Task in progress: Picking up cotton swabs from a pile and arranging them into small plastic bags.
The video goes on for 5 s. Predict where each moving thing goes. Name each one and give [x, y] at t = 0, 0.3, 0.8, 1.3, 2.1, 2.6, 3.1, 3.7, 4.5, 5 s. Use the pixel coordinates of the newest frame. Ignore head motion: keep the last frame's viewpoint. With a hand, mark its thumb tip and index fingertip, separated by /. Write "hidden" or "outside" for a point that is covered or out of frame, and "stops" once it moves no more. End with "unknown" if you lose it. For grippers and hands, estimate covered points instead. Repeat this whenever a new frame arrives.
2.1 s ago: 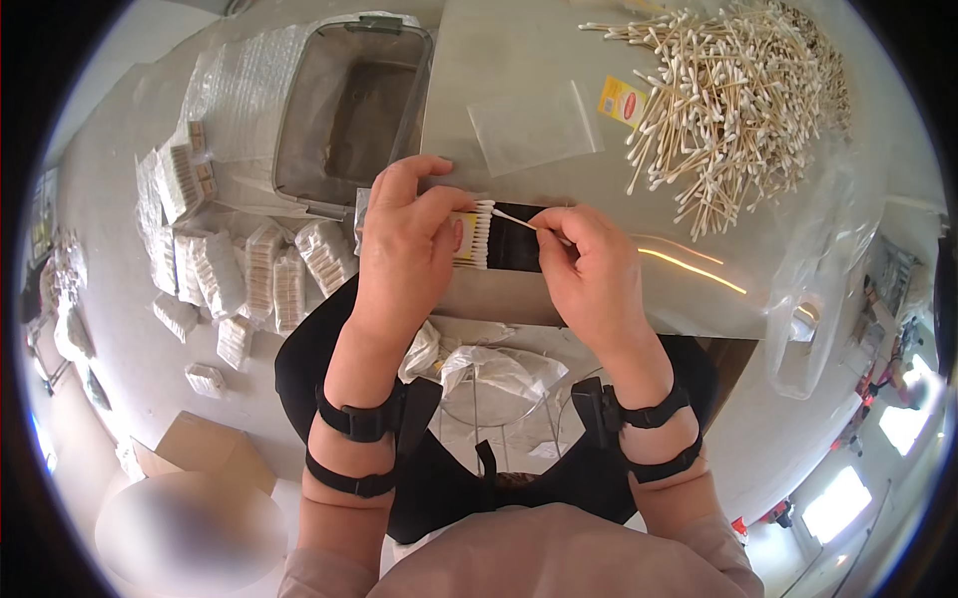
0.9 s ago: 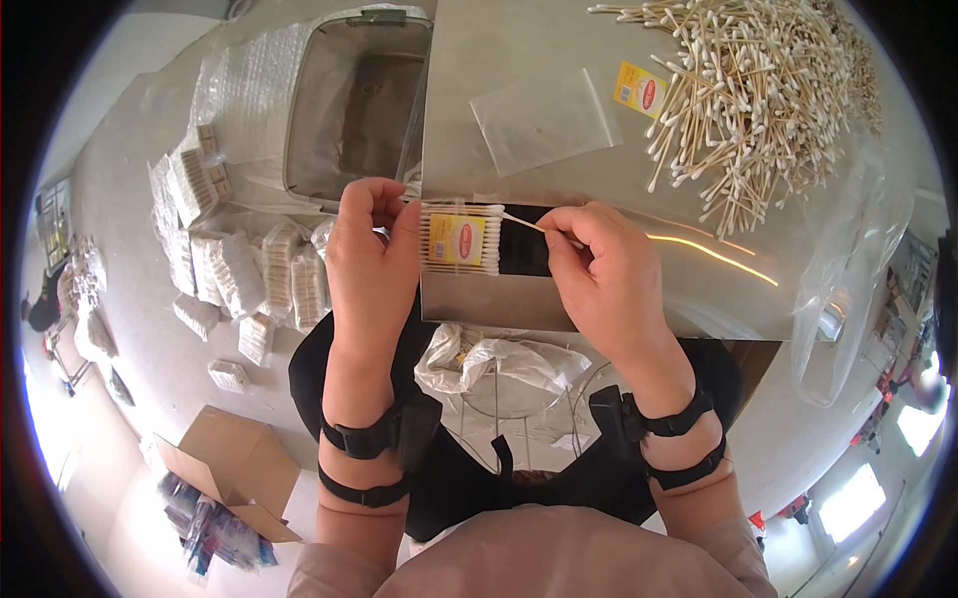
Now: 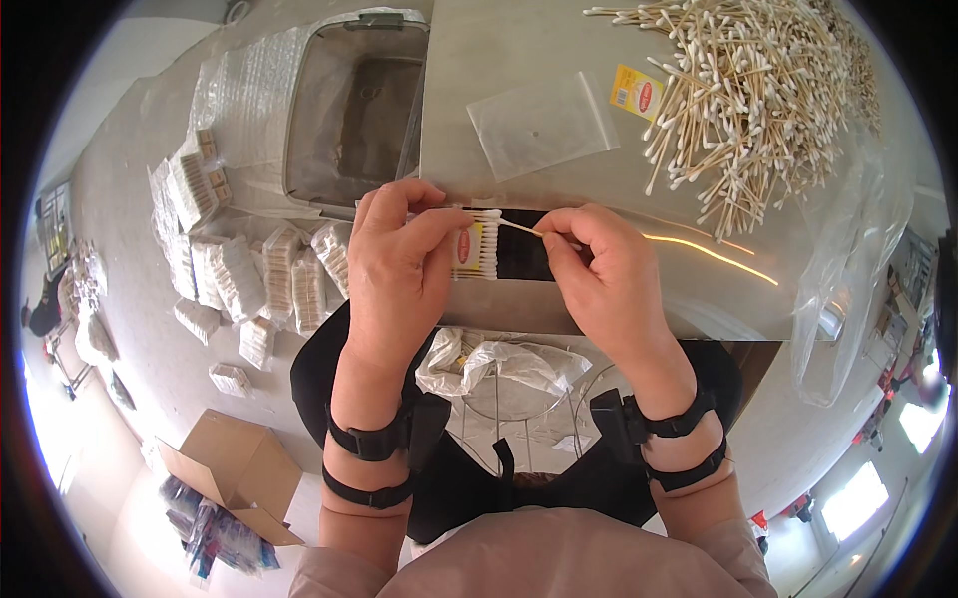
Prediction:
left hand: [439, 232]/[459, 216] [441, 232]/[464, 215] [440, 236]/[467, 215] [448, 238]/[469, 217] [465, 241]/[469, 216] unknown

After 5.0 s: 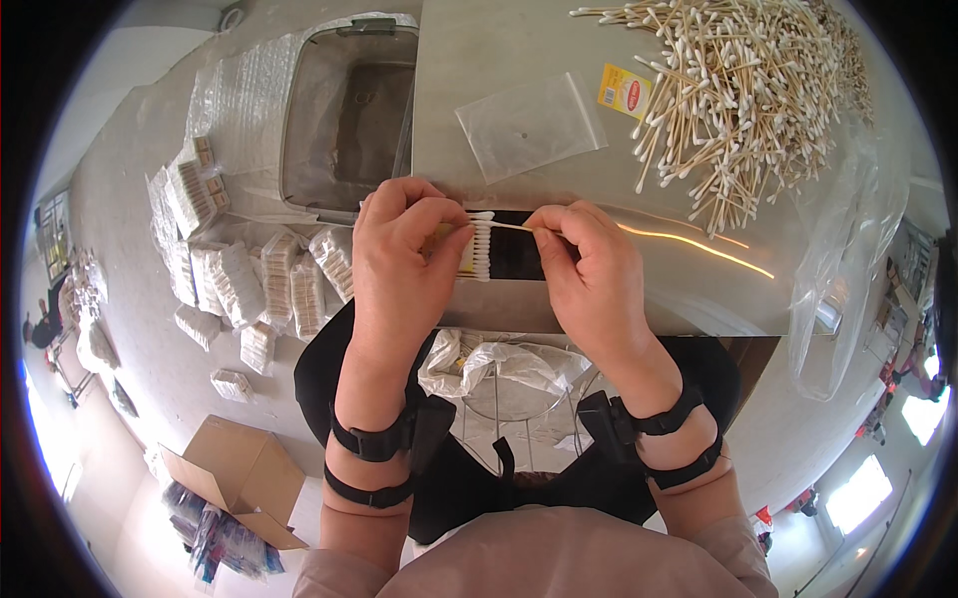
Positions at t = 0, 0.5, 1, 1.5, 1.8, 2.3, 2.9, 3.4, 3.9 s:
single wooden cotton swab: [510, 227] [515, 224] [520, 221] [528, 217] [526, 221] [516, 228] [532, 214] hidden hidden
left hand: [459, 234]/[457, 219] [459, 235]/[455, 220] [456, 234]/[454, 215] [461, 232]/[461, 219] [461, 234]/[461, 219] [462, 235]/[461, 218] [461, 236]/[461, 212] [355, 197]/[384, 164] [352, 212]/[391, 157]

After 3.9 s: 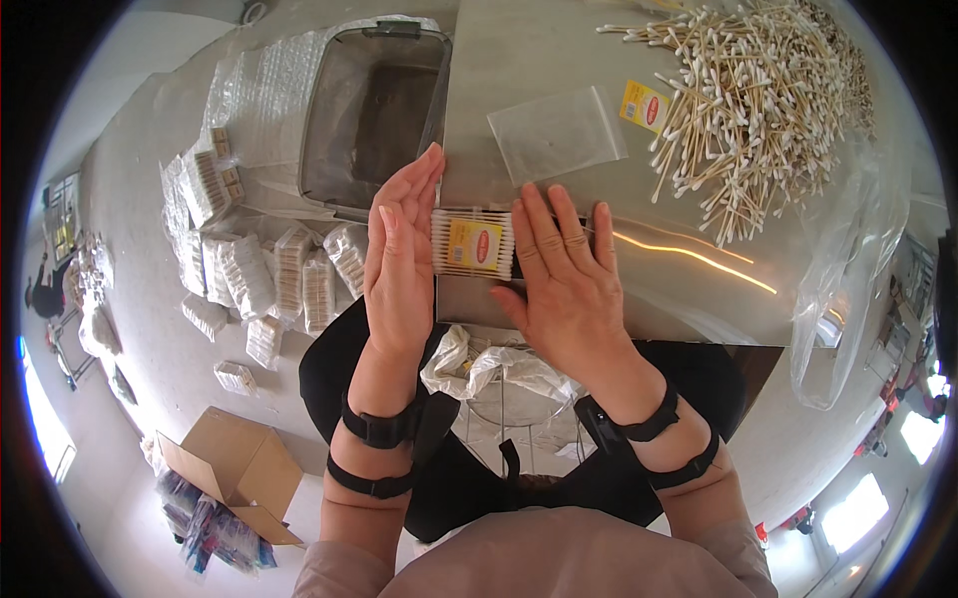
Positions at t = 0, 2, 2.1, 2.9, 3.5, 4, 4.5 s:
left hand: [381, 205]/[420, 156] [482, 240]/[486, 222] stops
right hand: [499, 292]/[519, 209] [515, 248]/[523, 235] [515, 246]/[523, 233] [513, 241]/[524, 231] [512, 240]/[521, 231] [516, 240]/[523, 219] [515, 236]/[521, 230]

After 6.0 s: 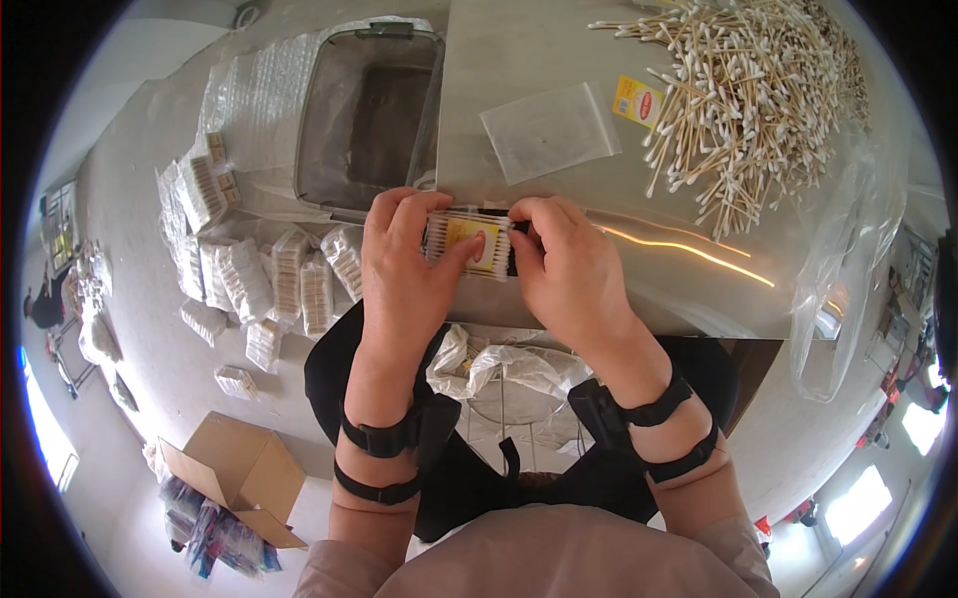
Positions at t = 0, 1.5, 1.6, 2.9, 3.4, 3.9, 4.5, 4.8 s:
left hand: [471, 243]/[443, 201] [405, 236]/[405, 210] [407, 233]/[406, 211] [423, 212]/[397, 208] [424, 210]/[397, 209] [424, 216]/[406, 203] [428, 220]/[431, 206] [429, 218]/[431, 207]
right hand: [516, 233]/[519, 220] [483, 299]/[517, 213] [487, 298]/[517, 214] [512, 272]/[508, 219] [514, 270]/[510, 218] [519, 263]/[517, 220] [531, 244]/[517, 217] [527, 247]/[518, 221]

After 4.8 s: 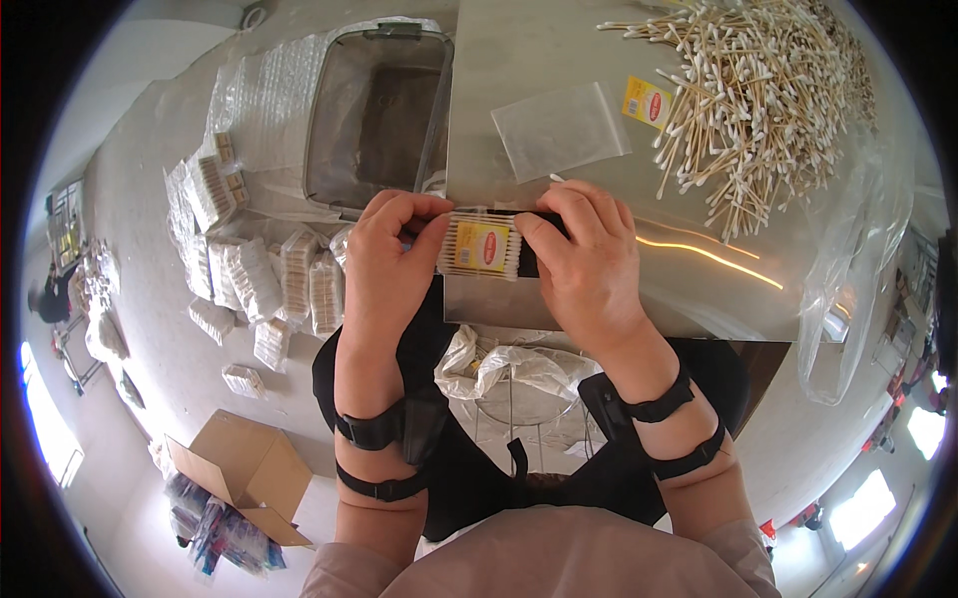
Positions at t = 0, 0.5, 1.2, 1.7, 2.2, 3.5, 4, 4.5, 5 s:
left hand: [439, 219]/[440, 208] [440, 220]/[440, 207] [443, 229]/[436, 205] [442, 229]/[434, 204] [442, 228]/[433, 205] [442, 232]/[428, 213] [439, 233]/[426, 216] [438, 234]/[425, 220] [440, 247]/[428, 223]

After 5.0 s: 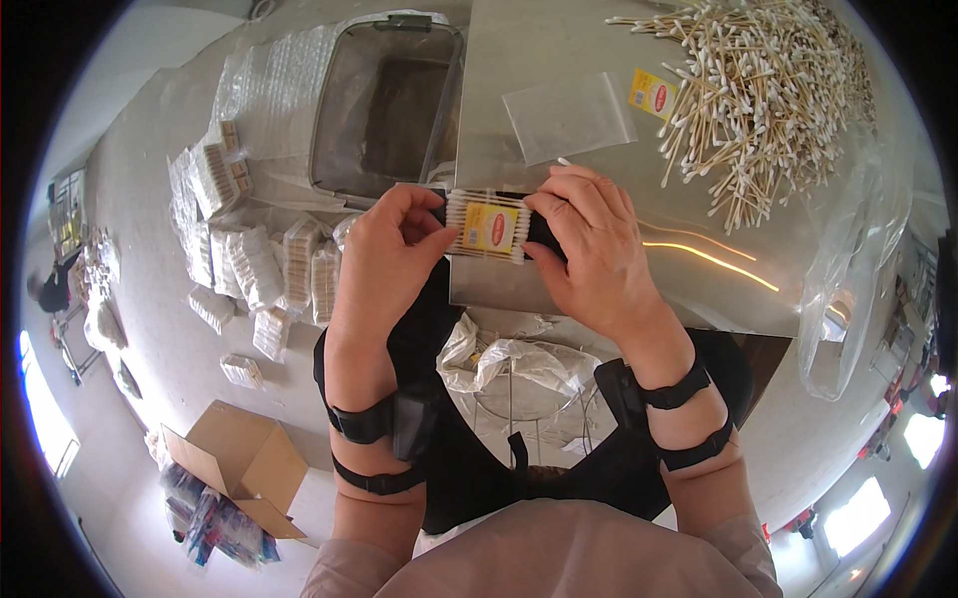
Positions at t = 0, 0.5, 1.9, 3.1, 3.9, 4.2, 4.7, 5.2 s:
single wooden cotton swab: [585, 176] [585, 176] [585, 176] [585, 176] [585, 176] [590, 179] [613, 198] [660, 230]
clear bag of cotton swabs with yellow label: [485, 226] [484, 224] [486, 222] [487, 221] [487, 221] [485, 220] [477, 216] [471, 210]
left hand: [446, 231]/[435, 207] [444, 238]/[435, 210] [462, 252]/[437, 202] [461, 251]/[432, 223] [463, 252]/[434, 224] [514, 246]/[512, 166] [497, 224]/[496, 156] [497, 200]/[499, 140]
right hand: [539, 245]/[535, 205] [535, 247]/[535, 203] [532, 260]/[534, 202] [537, 258]/[542, 256] [527, 261]/[540, 192] [585, 224]/[594, 187] [628, 210]/[633, 208] [666, 241]/[669, 234]

